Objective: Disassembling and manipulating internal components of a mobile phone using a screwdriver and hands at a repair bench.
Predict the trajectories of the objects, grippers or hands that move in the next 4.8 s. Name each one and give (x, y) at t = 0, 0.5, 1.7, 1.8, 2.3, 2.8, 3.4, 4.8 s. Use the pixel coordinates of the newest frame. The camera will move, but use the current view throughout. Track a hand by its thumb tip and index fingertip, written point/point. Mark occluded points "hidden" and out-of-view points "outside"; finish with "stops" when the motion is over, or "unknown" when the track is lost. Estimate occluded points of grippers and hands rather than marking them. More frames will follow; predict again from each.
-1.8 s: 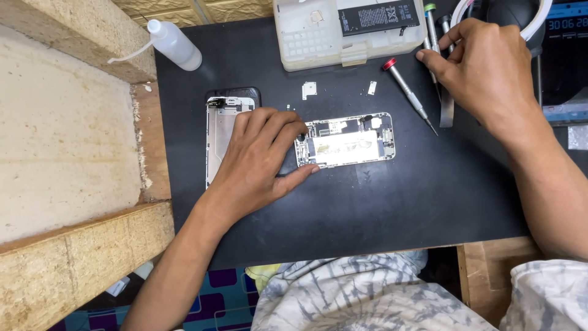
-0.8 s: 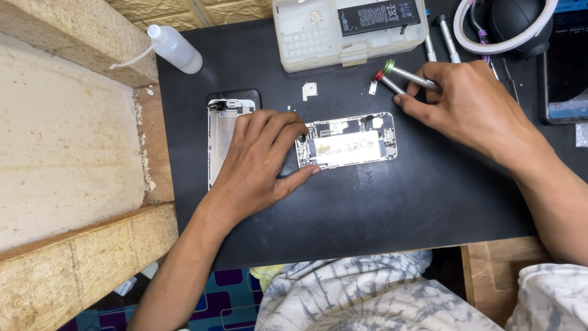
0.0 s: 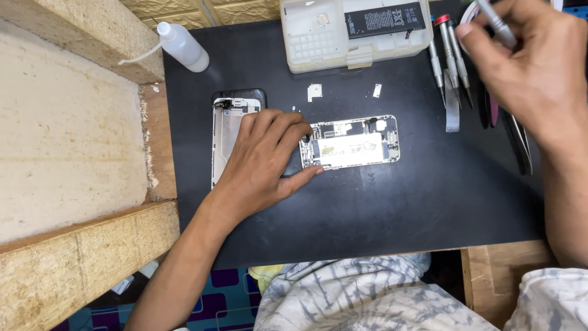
green-capped screwdriver: (496, 25) (389, 86) (315, 131) (316, 127) (313, 126) (313, 125) (312, 128) (319, 119)
left hand: (321, 168)/(308, 132) (323, 168)/(306, 131) (319, 182)/(292, 136) stops
right hand: (464, 25)/(475, 26) (374, 111)/(407, 71) (313, 147)/(328, 120) (320, 138)/(328, 115) (334, 127)/(331, 106) (323, 129)/(328, 103) (320, 135)/(330, 111) (313, 138)/(335, 95)

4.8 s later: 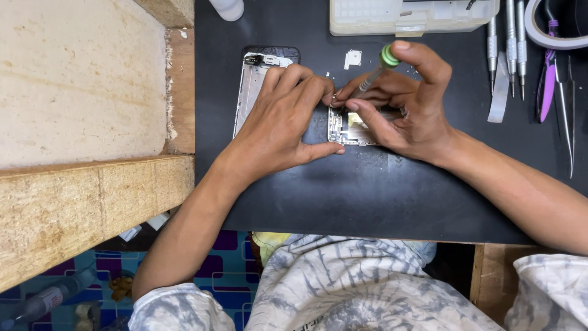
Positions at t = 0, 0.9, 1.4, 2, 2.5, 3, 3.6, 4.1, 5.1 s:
green-capped screwdriver: (369, 80) (397, 71) (424, 42) (442, 20) (537, 12) (507, 29) (499, 32) stops
left hand: (346, 154)/(327, 105) (345, 153)/(323, 106) (343, 154)/(323, 106) (345, 154)/(323, 107) (343, 154)/(326, 103) (345, 154)/(326, 105) (345, 154)/(326, 102) (343, 149)/(337, 106) (342, 150)/(337, 126)
right hand: (350, 106)/(391, 55) (388, 85)/(386, 73) (406, 62)/(414, 48) (418, 49)/(431, 24) (530, 41)/(544, 53) (490, 50)/(514, 47) (418, 119)/(418, 103) (404, 119)/(408, 93) (397, 113)/(413, 95)

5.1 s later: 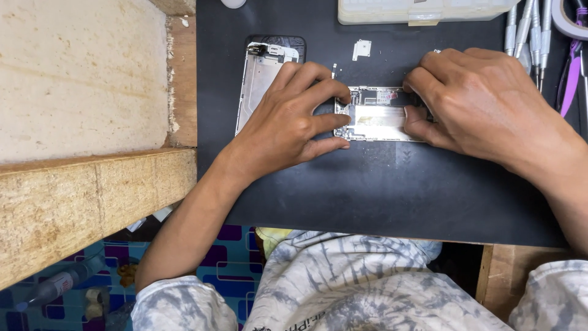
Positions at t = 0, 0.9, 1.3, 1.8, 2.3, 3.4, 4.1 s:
red-capped screwdriver: (535, 37) (535, 37) (535, 37) (552, 12) (574, 14) (403, 112) (357, 121)
left hand: (349, 145)/(345, 120) (352, 144)/(347, 107) (360, 143)/(351, 101) (355, 142)/(346, 104) (359, 145)/(348, 95) (355, 152)/(330, 80) (351, 156)/(334, 95)
right hand: (409, 106)/(427, 88) outside (550, 40)/(552, 37) (541, 34)/(551, 44) (549, 34)/(565, 35) (401, 91)/(462, 55) (374, 114)/(408, 82)

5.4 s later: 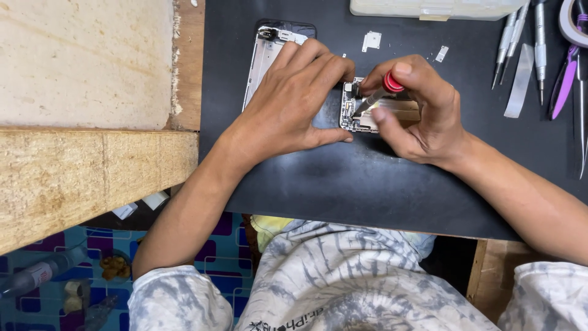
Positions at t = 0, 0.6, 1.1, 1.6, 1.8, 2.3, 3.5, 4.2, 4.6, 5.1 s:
red-capped screwdriver: (372, 98) (377, 99) (380, 97) (400, 78) (416, 62) (419, 62) (380, 105) (367, 104) stops
left hand: (354, 143)/(345, 82) (357, 142)/(347, 81) (357, 139)/(347, 85) (357, 132)/(348, 92) (360, 114)/(353, 102) (341, 75)/(334, 78) (342, 65)/(341, 65) stops
right hand: (368, 110)/(400, 67) (367, 110)/(410, 76) (365, 113)/(408, 78) (370, 101)/(441, 43) (383, 86)/(472, 20) (385, 84)/(477, 18) (365, 118)/(410, 85) (354, 124)/(390, 81) (362, 115)/(386, 84) (368, 112)/(388, 81)

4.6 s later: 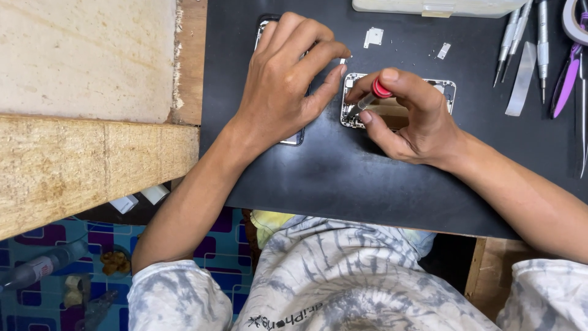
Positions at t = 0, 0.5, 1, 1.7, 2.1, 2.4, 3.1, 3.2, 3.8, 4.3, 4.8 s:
red-capped screwdriver: (366, 102) (365, 98) (369, 106) (375, 96) (375, 99) (385, 84) (430, 44) (434, 42) (429, 46) (443, 36) (422, 48)
left hand: (341, 58)/(342, 57) (342, 59)/(342, 57) (342, 58)/(342, 54) (342, 59)/(344, 55) (345, 62)/(345, 58) (345, 62)/(349, 61) (356, 83)/(351, 82) (342, 62)/(339, 62) (328, 52)/(329, 54) (341, 57)/(344, 58) (334, 104)/(346, 109)
right hand: (363, 111)/(387, 79) (369, 108)/(388, 75) (366, 117)/(393, 78) (366, 113)/(398, 79) (360, 116)/(400, 78) (360, 110)/(415, 53) (395, 59)/(491, 3) (397, 58)/(495, 1) (395, 63)/(494, 1) (427, 42)/outside (402, 62)/outside

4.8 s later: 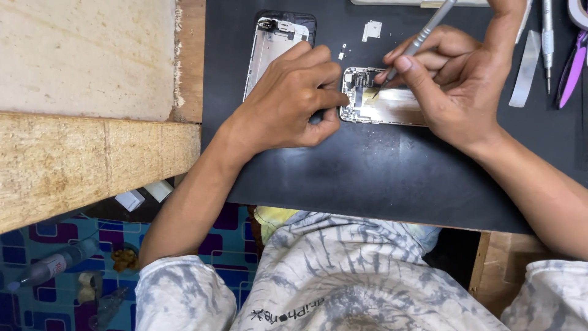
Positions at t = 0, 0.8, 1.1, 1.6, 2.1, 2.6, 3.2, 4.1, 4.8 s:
red-capped screwdriver: (419, 40) (402, 50) (400, 53) (402, 55) (407, 50) (407, 49) (395, 63) (389, 57) (553, 31)
left hand: (333, 100)/(345, 104) (343, 113)/(344, 106) (344, 115)/(345, 110) (346, 113)/(344, 117) (335, 63)/(331, 65) (328, 62)/(324, 66) (340, 53)/(332, 53) (345, 66)/(337, 60) (361, 88)/(357, 83)
right hand: (400, 55)/outside (383, 71)/(444, 3) (381, 73)/(441, 4) (379, 76)/(438, 12) (386, 70)/(449, 6) (382, 70)/(446, 1) (373, 80)/(427, 29) (373, 70)/(421, 22) (544, 12)/(550, 45)

